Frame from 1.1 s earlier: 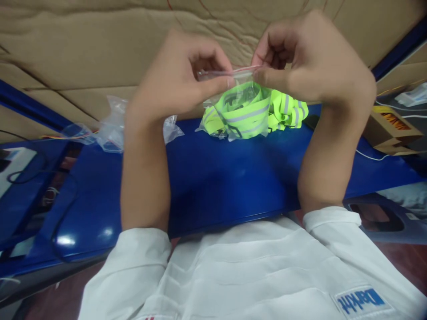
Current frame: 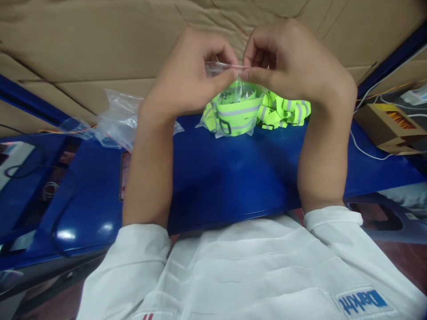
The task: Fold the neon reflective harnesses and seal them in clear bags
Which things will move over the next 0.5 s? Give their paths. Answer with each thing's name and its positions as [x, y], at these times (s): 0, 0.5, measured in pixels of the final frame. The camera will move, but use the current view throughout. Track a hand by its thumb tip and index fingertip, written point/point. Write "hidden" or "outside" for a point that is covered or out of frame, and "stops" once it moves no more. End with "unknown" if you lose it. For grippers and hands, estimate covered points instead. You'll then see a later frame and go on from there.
clear zip bag with folded neon harness: [236, 105] [221, 98]
left hand: [236, 81]/[239, 75] [217, 71]/[220, 57]
right hand: [242, 78]/[250, 75] [244, 72]/[244, 68]

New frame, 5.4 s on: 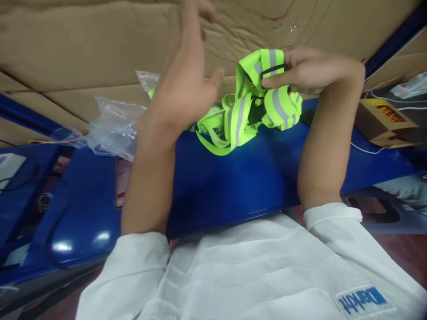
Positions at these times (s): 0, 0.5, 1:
neon reflective harness with black buckle: [252, 102] [261, 72] [243, 52]
left hand: [209, 85]/[214, 13] [254, 102]/[250, 79] [233, 63]/[238, 40]
right hand: [259, 87]/[253, 87] [262, 55]/[251, 34] outside/[255, 2]

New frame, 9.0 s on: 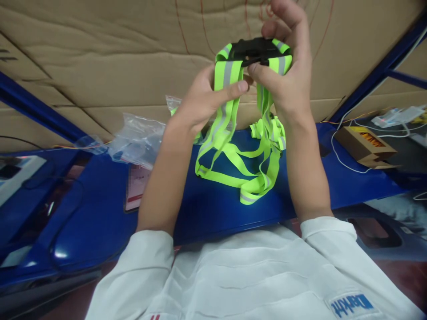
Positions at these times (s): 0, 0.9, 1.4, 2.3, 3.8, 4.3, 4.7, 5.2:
neon reflective harness with black buckle: [244, 120] [242, 127] [241, 118] [241, 128] [241, 135] [251, 111] [256, 114] [242, 126]
left hand: [249, 85]/[245, 69] [237, 62]/[237, 83] [252, 85]/[247, 71] [257, 109]/[260, 80] [262, 121]/[258, 114] [264, 115]/[269, 103] [273, 128]/[269, 123] [266, 126]/[264, 117]
right hand: [263, 77]/[273, 1] [243, 86]/[245, 85] [247, 68]/[239, 68] [248, 86]/[240, 56] [235, 106]/[226, 80] [255, 61]/[254, 71] [262, 55]/[266, 75] [234, 105]/[243, 103]

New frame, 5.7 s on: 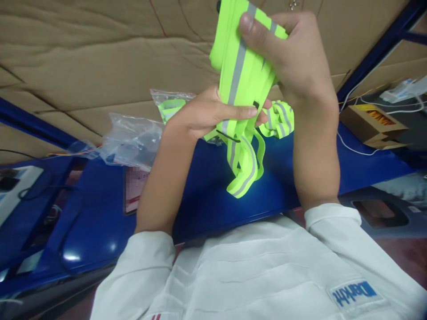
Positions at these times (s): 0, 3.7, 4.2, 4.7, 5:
neon reflective harness with black buckle: [245, 80] [285, 53] [281, 52] [276, 61] [275, 61]
left hand: [265, 110]/[268, 106] [232, 83]/[229, 68] [261, 97]/[252, 102] [260, 104]/[259, 90] [246, 102]/[245, 109]

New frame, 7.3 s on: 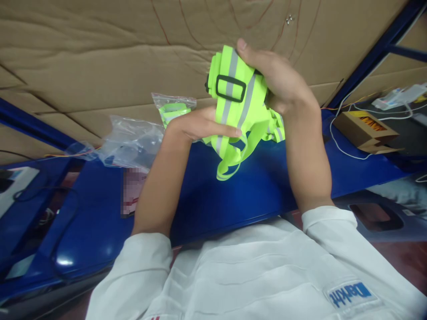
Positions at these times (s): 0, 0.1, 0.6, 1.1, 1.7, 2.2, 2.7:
neon reflective harness with black buckle: [237, 100] [239, 94] [248, 88] [245, 89] [228, 94] [247, 48] [244, 55]
left hand: [243, 136]/[248, 123] [246, 130]/[250, 118] [266, 132]/[266, 116] [253, 135]/[253, 116] [245, 122]/[243, 99] [257, 108]/[252, 85] [256, 120]/[254, 95]
right hand: [237, 35]/[232, 65] [239, 29]/[235, 60] [246, 11]/[256, 45] [246, 29]/[250, 49] [226, 115]/[214, 63] [246, 66]/[242, 14] [241, 64]/[240, 13]

